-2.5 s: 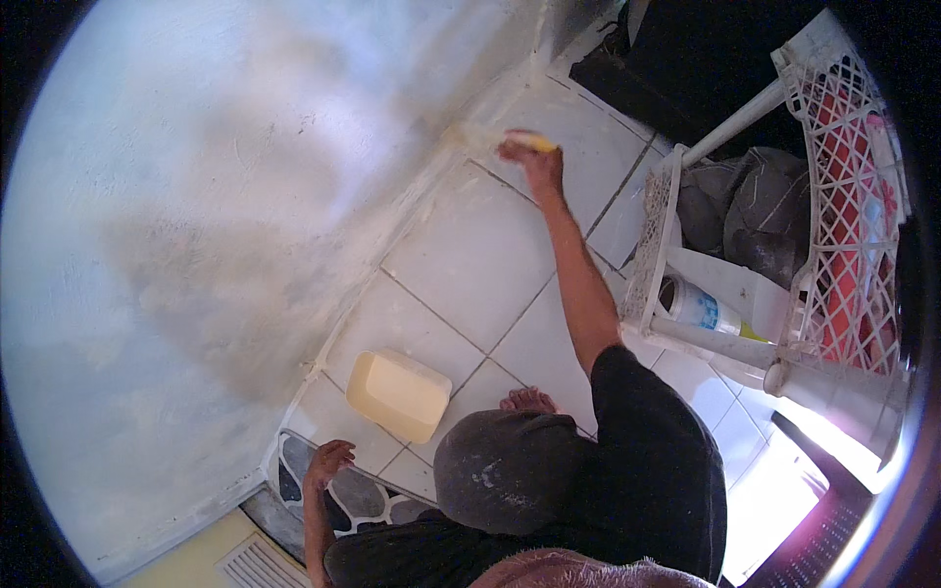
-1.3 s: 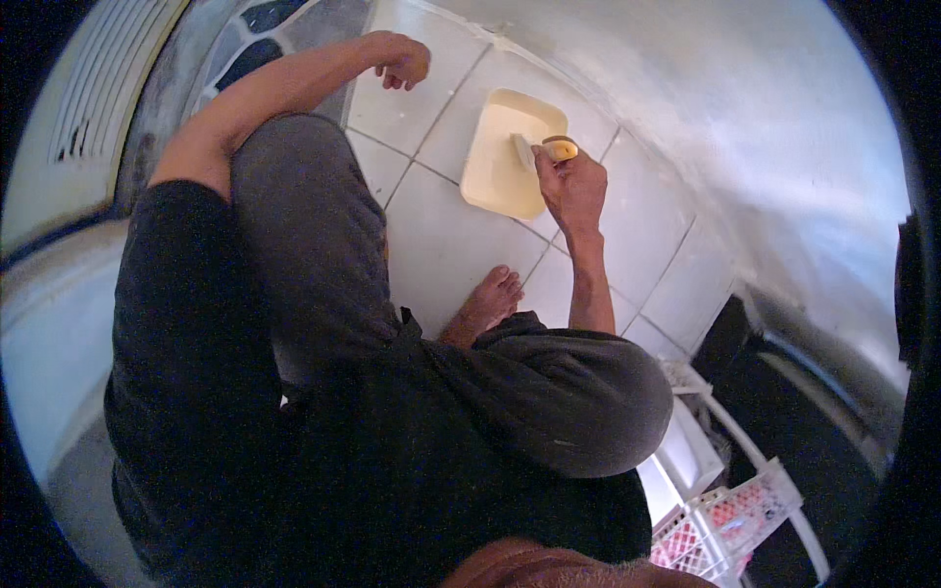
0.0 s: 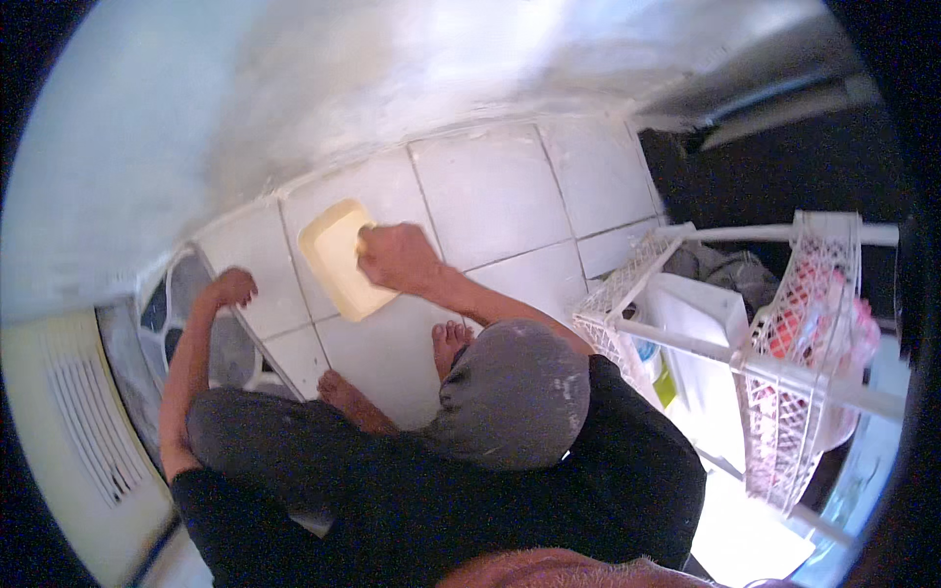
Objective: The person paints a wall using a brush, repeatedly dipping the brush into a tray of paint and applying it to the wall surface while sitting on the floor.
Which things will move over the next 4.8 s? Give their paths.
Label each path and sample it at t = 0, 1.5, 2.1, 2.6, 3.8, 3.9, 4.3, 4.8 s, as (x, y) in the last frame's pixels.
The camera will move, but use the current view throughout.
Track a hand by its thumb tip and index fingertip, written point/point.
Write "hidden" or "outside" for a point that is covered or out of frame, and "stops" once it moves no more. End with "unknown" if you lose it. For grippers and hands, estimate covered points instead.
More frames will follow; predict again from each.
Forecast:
paintbrush with yellow handle: (363, 235) (589, 127) (645, 123) (629, 124) (368, 254) (368, 244) (360, 238) (355, 248)
left hand: (250, 292)/(252, 296) (230, 312)/(232, 318) (235, 314)/(238, 323) (229, 311)/(236, 318) (278, 264)/(279, 265) (273, 263)/(274, 264) (288, 271)/(296, 269) (323, 273)/(329, 281)
right hand: (363, 256)/(375, 248) (587, 133)/(591, 128) (639, 123)/(645, 123) (630, 130)/(632, 126) (368, 256)/(376, 246) (365, 247)/(371, 237) (366, 249)/(362, 234) (357, 261)/(364, 252)

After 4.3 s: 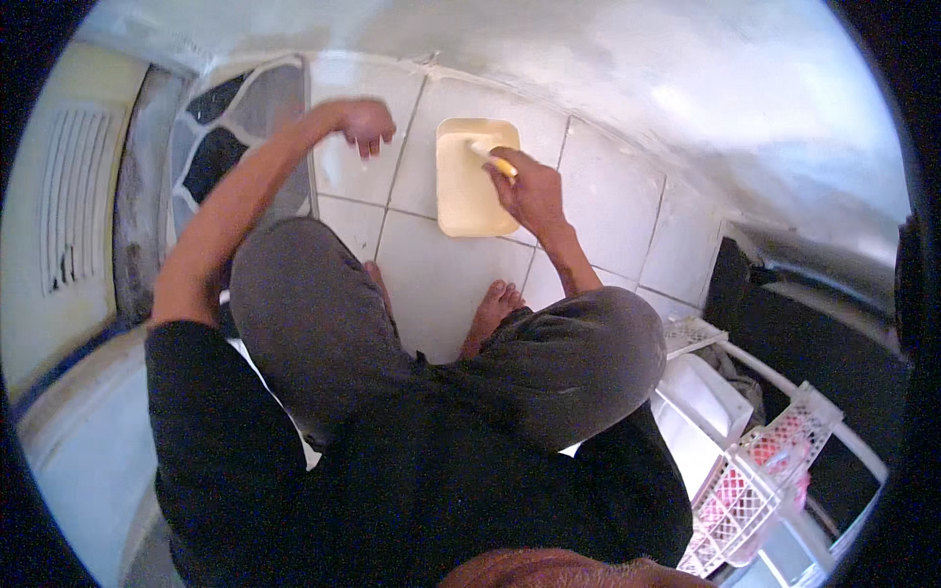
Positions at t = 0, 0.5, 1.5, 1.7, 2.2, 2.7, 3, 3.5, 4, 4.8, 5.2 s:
paintbrush with yellow handle: (493, 159) (485, 164) (541, 153) (540, 155) (671, 155) (723, 211) (625, 138) (720, 215) (713, 180) (704, 177) (655, 153)
cream plastic paint tray: (478, 178) (477, 173) (495, 162) stops
left hand: (386, 140)/(389, 143) (425, 163)/(423, 173) (449, 154)/(447, 154) (453, 148)/(448, 152) (370, 77)/(358, 80) (363, 114)/(348, 109) (364, 128)/(342, 132) (314, 128)/(315, 121) (366, 110)/(347, 111) (385, 123)/(377, 126) (389, 124)/(368, 124)
right hand: (491, 172)/(496, 156) (481, 176)/(488, 172) (538, 157)/(545, 163) (543, 156)/(547, 161) (676, 173)/(675, 164) (713, 207)/(719, 206) (621, 157)/(634, 149) (710, 214)/(718, 214) (705, 186)/(713, 183) (699, 183)/(703, 177) (648, 169)/(658, 168)

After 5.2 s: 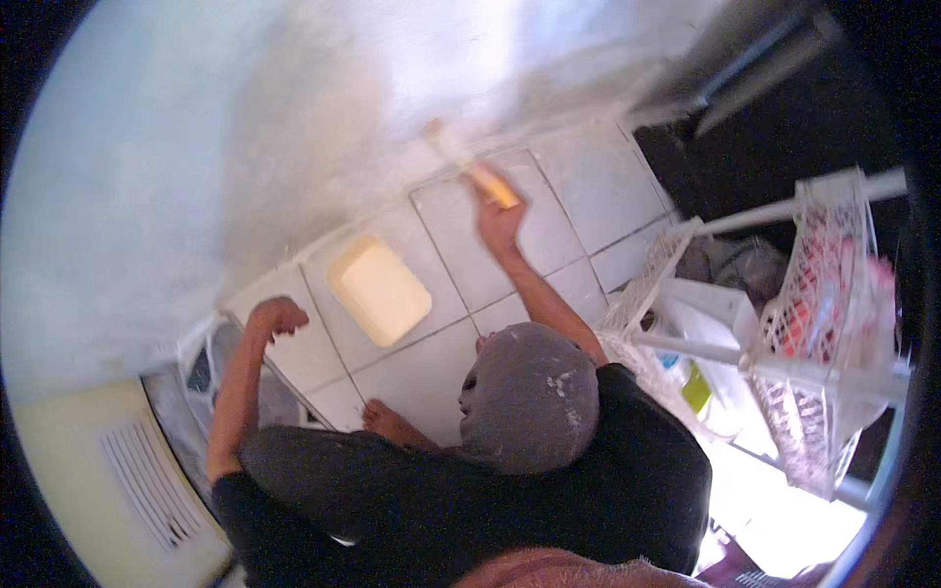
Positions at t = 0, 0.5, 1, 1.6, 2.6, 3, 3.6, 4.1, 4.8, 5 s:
paintbrush with yellow handle: (470, 165) (369, 280) (377, 249) (379, 293) (571, 114) (436, 174) (432, 179) (582, 107) (537, 124) (408, 234)
left hand: (302, 323)/(293, 332) (295, 288)/(275, 293) (263, 283)/(258, 292) (284, 280)/(279, 281) (288, 329)/(287, 337) (293, 323)/(291, 333) (292, 320)/(290, 330) (297, 310)/(296, 318) (300, 306)/(295, 309) (302, 300)/(298, 309)
right hand: (477, 183)/(486, 171) (372, 291)/(384, 283) (377, 262)/(378, 248) (377, 291)/(380, 288) (570, 131)/(573, 120) (444, 190)/(446, 173) (444, 187)/(446, 170) (573, 120)/(579, 112) (541, 141)/(542, 131) (416, 232)/(415, 229)

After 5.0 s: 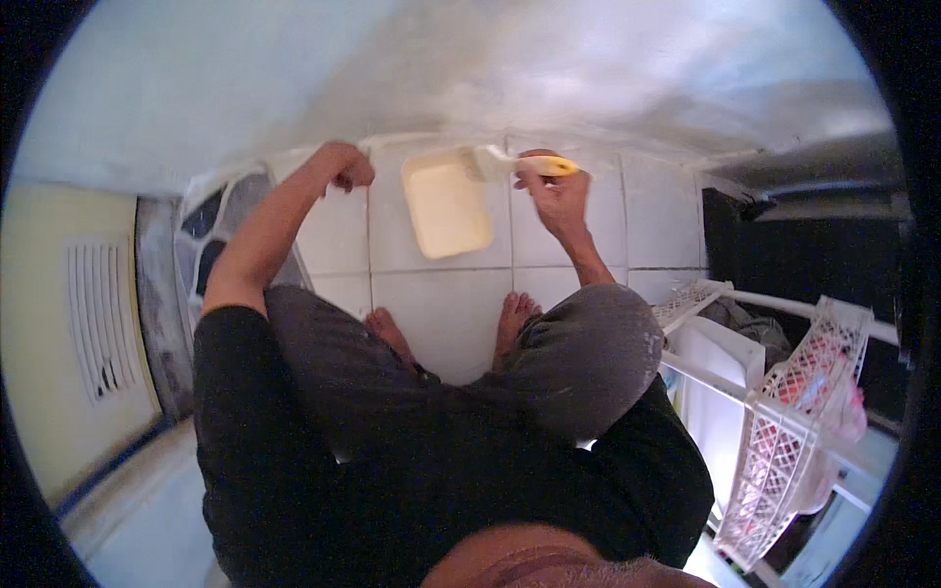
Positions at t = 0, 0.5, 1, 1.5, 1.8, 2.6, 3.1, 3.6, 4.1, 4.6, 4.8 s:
paintbrush with yellow handle: (518, 163) (452, 164) (476, 192) (465, 208) (636, 175) (665, 156) (724, 185) (665, 152) (659, 153) (459, 191) (458, 184)
left hand: (355, 181)/(347, 188) (346, 185)/(342, 191) (345, 181)/(336, 183) (341, 188)/(325, 194) (308, 196)/(294, 202) (276, 218)/(269, 223) (271, 234)/(268, 236) (266, 246)/(272, 235) (307, 240)/(306, 239) (346, 203)/(338, 210) (336, 207)/(326, 216)
right hand: (528, 165)/(525, 163) (455, 174)/(456, 163) (468, 198)/(478, 199) (467, 210)/(475, 214) (639, 185)/(639, 177) (662, 162)/(667, 160) (717, 178)/(720, 177) (666, 165)/(670, 158) (660, 162)/(663, 157) (454, 193)/(471, 196) (453, 187)/(462, 184)

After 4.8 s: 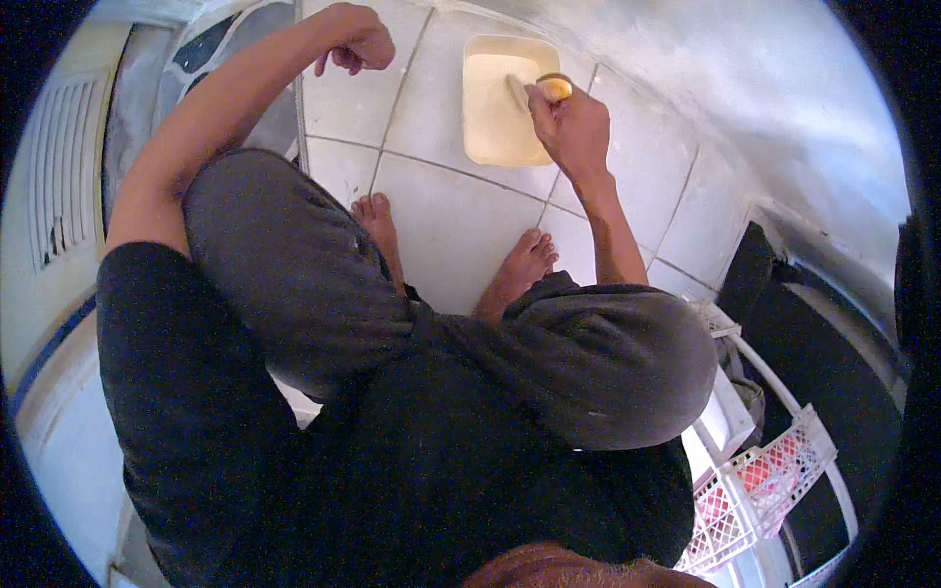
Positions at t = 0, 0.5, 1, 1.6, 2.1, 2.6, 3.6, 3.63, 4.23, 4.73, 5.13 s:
paintbrush with yellow handle: (538, 91) (509, 89) (535, 79) (738, 184) (787, 225) (744, 180) (794, 229) (795, 237) (794, 208) (743, 160) (531, 116)
left hand: (369, 62)/(351, 70) (354, 60)/(330, 64) (330, 56)/(312, 61) (318, 77)/(306, 84) (302, 94)/(288, 91) (301, 88)/(291, 91) (302, 91)/(292, 96) (303, 90)/(293, 95) (314, 90)/(298, 93) (374, 70)/(357, 76) (384, 68)/(376, 70)
right hand: (531, 92)/(541, 93) (503, 97)/(511, 93) (531, 101)/(537, 100) (741, 202)/(741, 191) (784, 232)/(788, 231) (742, 190)/(748, 187) (790, 228)/(792, 228) (793, 235)/(794, 235) (787, 217)/(791, 217) (752, 181)/(750, 170) (533, 113)/(539, 109)

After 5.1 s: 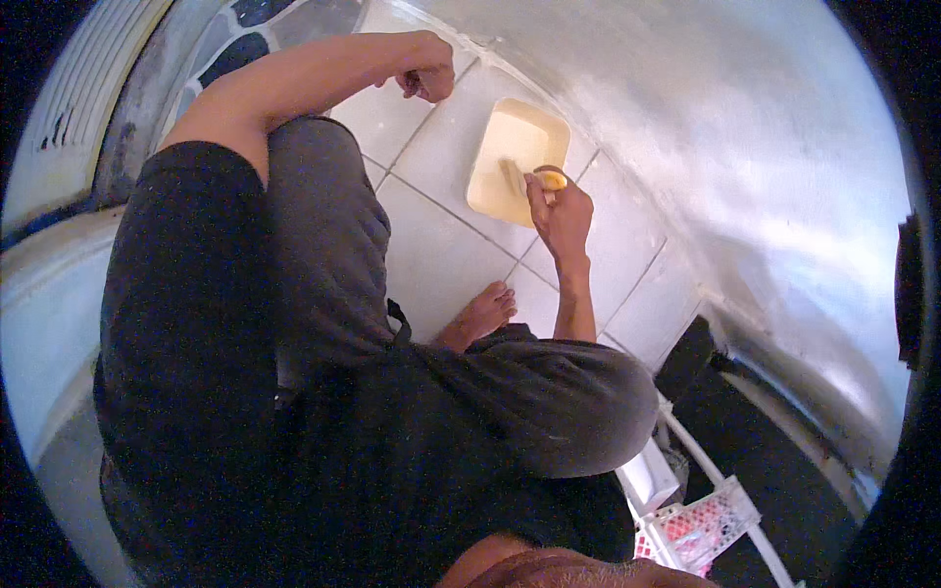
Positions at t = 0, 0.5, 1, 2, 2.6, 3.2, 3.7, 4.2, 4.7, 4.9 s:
paintbrush with yellow handle: (532, 179) (531, 150) (570, 152) (725, 341) (736, 333) (740, 321) (738, 317) (728, 309) (707, 317) (708, 316)
left hand: (419, 96)/(410, 95) (407, 84)/(404, 93) (403, 95)/(388, 90) (347, 91)/(340, 92) (346, 94)/(336, 91) (340, 99)/(336, 93) (352, 97)/(344, 96) (340, 96)/(336, 93) stops
right hand: (534, 178)/(541, 175) (532, 159)/(539, 152) (561, 160)/(570, 149) (724, 342)/(725, 342) (733, 328)/(734, 330) (736, 321)/(738, 323) (735, 319)/(737, 321) (725, 316)/(728, 316) (710, 315)/(709, 313) (716, 316)/(710, 310)

